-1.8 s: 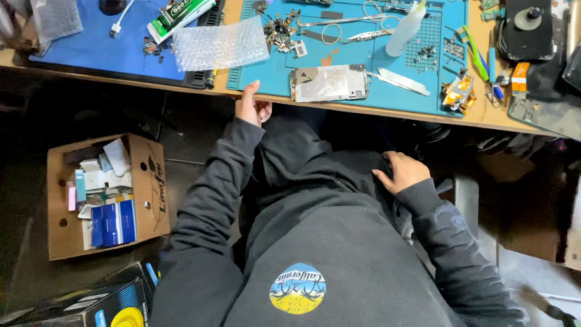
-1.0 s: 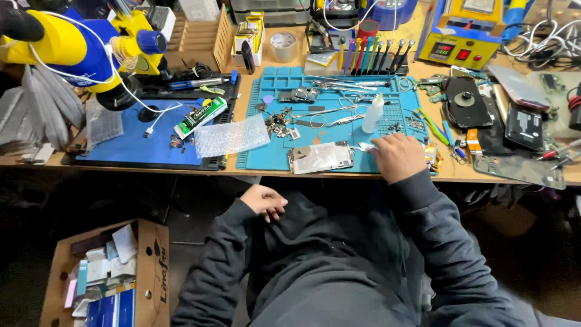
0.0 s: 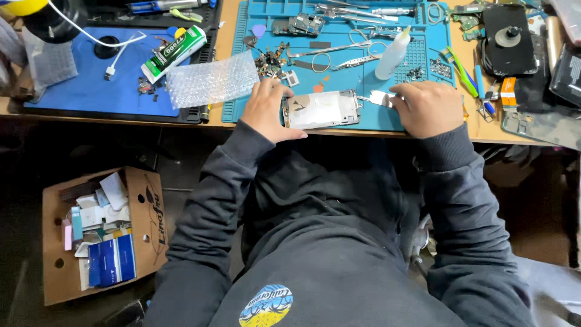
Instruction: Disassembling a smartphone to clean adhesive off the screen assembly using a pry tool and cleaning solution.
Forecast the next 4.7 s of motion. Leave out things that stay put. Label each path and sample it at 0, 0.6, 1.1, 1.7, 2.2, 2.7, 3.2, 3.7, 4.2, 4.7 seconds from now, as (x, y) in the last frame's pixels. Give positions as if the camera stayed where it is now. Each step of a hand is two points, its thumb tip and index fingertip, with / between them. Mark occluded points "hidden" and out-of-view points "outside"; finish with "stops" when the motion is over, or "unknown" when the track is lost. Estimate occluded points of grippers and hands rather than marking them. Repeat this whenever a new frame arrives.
smartphone screen assembly: (320, 110) (339, 114) (315, 98) (319, 104) (318, 107) stops
flat metal pry tool: (386, 99) (386, 99) (386, 99) (385, 100) (388, 86) (368, 121) (356, 122) (349, 116) (343, 114) (344, 117)
left hand: (300, 135)/(290, 96) (325, 127)/(333, 82) (339, 110)/(320, 83) (316, 120)/(320, 72) (317, 124)/(318, 95) (323, 126)/(318, 101) (324, 127)/(317, 90) (326, 132)/(320, 100) (326, 129)/(319, 100) (327, 127)/(322, 101)
right hand: (395, 99)/(396, 93) (343, 127)/(356, 80) (338, 142)/(333, 107) (384, 107)/(399, 101) (392, 95)/(400, 92) (365, 121)/(360, 114) (359, 125)/(353, 114) (356, 121)/(351, 111) (349, 123)/(346, 111) (347, 124)/(356, 127)

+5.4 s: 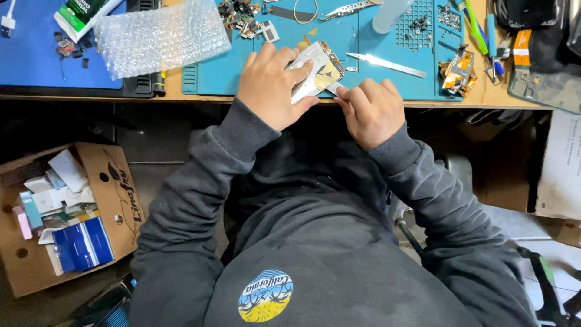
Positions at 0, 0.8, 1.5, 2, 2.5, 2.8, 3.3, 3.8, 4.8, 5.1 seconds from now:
flat metal pry tool: (337, 89) (336, 92) (330, 92) (337, 85) (334, 81) (335, 81) (338, 80) (333, 90) (326, 84) (326, 88)
right hand: (338, 93)/(351, 100) (339, 95)/(352, 104) (332, 96)/(344, 104) (340, 87)/(354, 102) (337, 84)/(348, 95) (341, 85)/(352, 95) (341, 84)/(351, 92) (339, 93)/(349, 100) (334, 92)/(344, 97) (331, 91)/(340, 94)

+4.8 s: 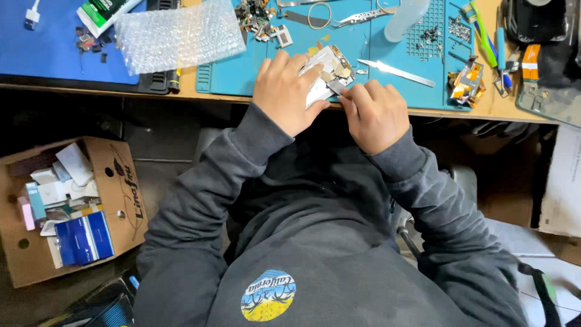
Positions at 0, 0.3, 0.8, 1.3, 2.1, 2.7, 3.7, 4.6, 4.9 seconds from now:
flat metal pry tool: (338, 88) (337, 92) (335, 91) (345, 87) (342, 84) (385, 69) hidden hidden (385, 75)
gold adhesive film scrap: (339, 70) (337, 71) (337, 71) (336, 70) (338, 69) (335, 72) (331, 71) (334, 76) (391, 68)
left hand: (329, 104)/(319, 67) (325, 104)/(319, 67) (323, 106)/(322, 68) (321, 105)/(319, 67) (321, 107)/(325, 60) (318, 107)/(312, 54) (321, 106)/(309, 58) (320, 106)/(313, 56) (316, 109)/(312, 55)
right hand: (345, 96)/(354, 102) (342, 96)/(350, 99) (340, 98)/(348, 98) (348, 94)/(357, 96) (346, 94)/(357, 98) (386, 67)/(393, 63) (330, 77)/(341, 69) (337, 66)/(348, 63) (405, 66)/(404, 67)

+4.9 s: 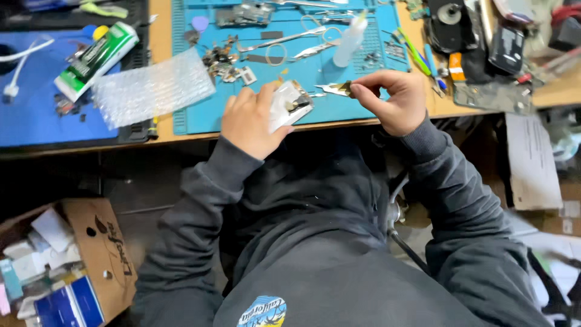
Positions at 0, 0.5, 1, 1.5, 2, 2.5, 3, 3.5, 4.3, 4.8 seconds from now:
smartphone screen assembly: (283, 107) (275, 115) (263, 107) (267, 108) (272, 110) (280, 109) (281, 114) (283, 107) stops
translucent squeeze bottle: (350, 42) (350, 42) (350, 42) (350, 42) (350, 42) (350, 42) (347, 44) (378, 71) (373, 93) (368, 96)
gold adhesive film scrap: (343, 87) outside (472, 198) (468, 199) hidden hidden hidden hidden hidden hidden
left hand: (288, 132)/(275, 87) (286, 131)/(274, 93) (271, 126)/(255, 90) (274, 128)/(256, 89) (280, 128)/(266, 88) (286, 132)/(270, 91) (279, 156)/(276, 107) (292, 124)/(284, 107) (298, 106)/(295, 106) (299, 102)/(292, 106)
right hand: (354, 84)/(354, 85) outside (480, 200)/(477, 198) (479, 202)/(473, 194) (491, 194)/(486, 182) (382, 91)/(413, 49) (333, 58)/(365, 30) (385, 77)/(392, 51) (369, 94)/(385, 76) (364, 94)/(371, 84)

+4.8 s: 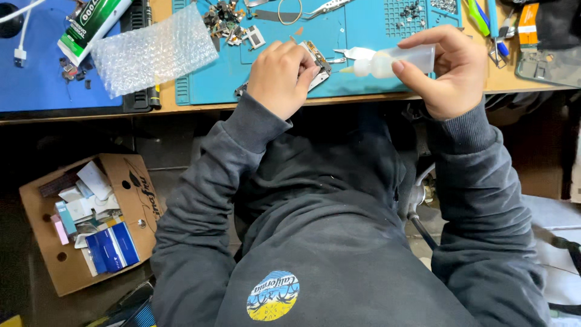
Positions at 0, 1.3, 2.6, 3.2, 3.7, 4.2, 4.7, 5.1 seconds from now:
translucent squeeze bottle: (398, 63) (384, 72) (381, 77) (386, 73) (371, 85) (373, 83) (386, 76) (417, 54)
left hand: (315, 69)/(306, 73) (310, 64)/(303, 70) (308, 62)/(301, 69) (306, 61)/(299, 68) (305, 60)/(298, 68) (304, 60)/(297, 66) (303, 58)/(297, 66) (301, 56)/(296, 64)
right hand: (393, 61)/(404, 47) (381, 71)/(393, 55) (376, 78)/(388, 66) (380, 75)/(392, 62) (370, 86)/(380, 73) (371, 87)/(381, 73) (381, 80)/(393, 64) (414, 68)/(446, 38)

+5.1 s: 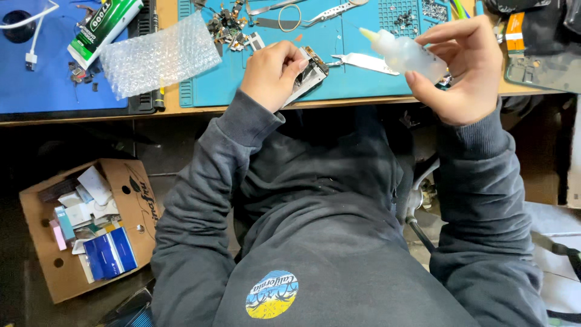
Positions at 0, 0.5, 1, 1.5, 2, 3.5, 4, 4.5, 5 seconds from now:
smartphone screen assembly: (295, 78) (296, 81) (295, 80) (295, 81) (295, 82) (289, 90) (282, 90) (280, 85) (285, 82)
translucent squeeze bottle: (410, 56) (391, 36) (376, 18) stops
left hand: (300, 60)/(296, 68) (301, 60)/(297, 68) (301, 60)/(297, 69) (301, 60)/(296, 69) (302, 62)/(295, 70) (295, 62)/(290, 67) (287, 57)/(285, 62) (282, 98)/(275, 98) (283, 95)/(277, 96)
right hand: (408, 69)/(437, 41) (383, 59)/(402, 21) (363, 36)/outside (325, 93)/(325, 74) (318, 103)/(318, 80) (317, 101)/(318, 84) (303, 77)/(307, 73) (300, 73)/(308, 75) (308, 73)/(311, 69)

